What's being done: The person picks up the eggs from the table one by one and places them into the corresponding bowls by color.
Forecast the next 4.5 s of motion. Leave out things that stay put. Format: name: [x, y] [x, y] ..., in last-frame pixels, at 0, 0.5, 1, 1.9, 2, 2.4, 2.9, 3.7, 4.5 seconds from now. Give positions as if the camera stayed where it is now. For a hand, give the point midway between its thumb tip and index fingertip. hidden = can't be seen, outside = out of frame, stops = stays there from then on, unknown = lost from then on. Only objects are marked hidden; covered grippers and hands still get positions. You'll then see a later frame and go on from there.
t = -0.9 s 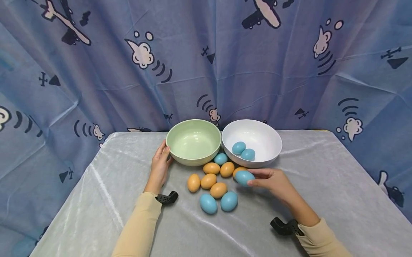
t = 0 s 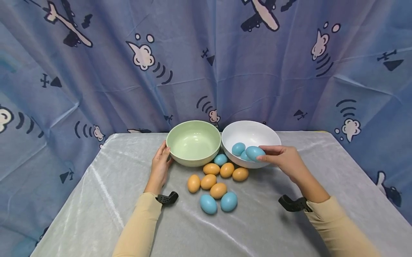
blue egg: [255, 153] [253, 145] [250, 140] [248, 139] [247, 139] [248, 139] [248, 142] [246, 144] [249, 144]
right hand: [264, 151] [261, 142] [257, 138] [256, 136] [256, 136] [256, 138] [256, 141] [254, 143] [250, 137]

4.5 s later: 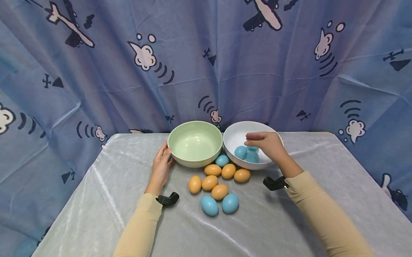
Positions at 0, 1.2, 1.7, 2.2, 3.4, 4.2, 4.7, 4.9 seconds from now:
right hand: [252, 138] [246, 173] [242, 184] [242, 190] [238, 197] [238, 200] stops

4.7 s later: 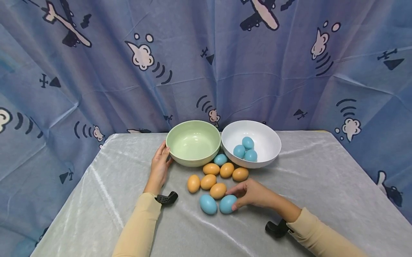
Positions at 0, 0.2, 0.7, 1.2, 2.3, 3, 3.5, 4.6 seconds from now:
blue egg: [228, 204] [229, 204] [230, 200] [231, 196] [237, 163] [241, 143] [239, 140] [236, 137]
right hand: [235, 201] [235, 201] [238, 197] [240, 192] [246, 160] [249, 140] [247, 137] [245, 135]

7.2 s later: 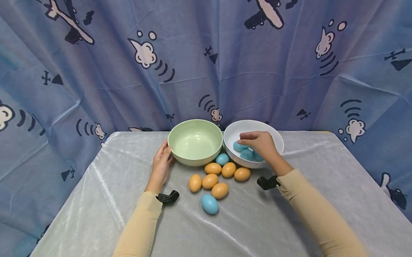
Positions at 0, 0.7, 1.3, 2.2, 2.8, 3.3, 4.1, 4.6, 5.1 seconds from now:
blue egg: [210, 204] [210, 204] [210, 204] [210, 204] [208, 204] [207, 204] [207, 205] [212, 192] [224, 172]
right hand: [246, 139] [235, 168] [226, 192] [220, 204] [216, 205] [213, 204] [213, 203] [220, 191] [231, 171]

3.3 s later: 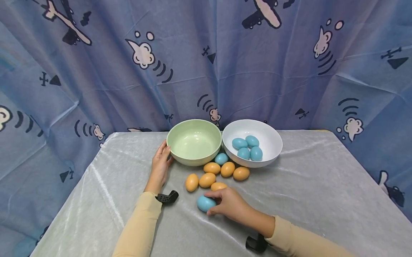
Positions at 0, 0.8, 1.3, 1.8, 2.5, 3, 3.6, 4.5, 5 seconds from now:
blue egg: [207, 204] [206, 205] [211, 191] [223, 171] [236, 149] [238, 143] [237, 144] stops
right hand: [212, 203] [212, 203] [219, 191] [230, 170] [244, 148] [246, 141] [244, 142] [241, 145] [241, 145]

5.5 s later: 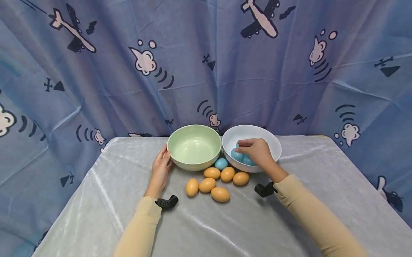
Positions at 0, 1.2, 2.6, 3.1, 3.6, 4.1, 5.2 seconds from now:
orange egg: [220, 194] [220, 194] [220, 194] [220, 194] [221, 190] [219, 175] [203, 151]
right hand: [243, 146] [233, 185] [227, 191] [227, 191] [229, 187] [226, 173] [211, 148]

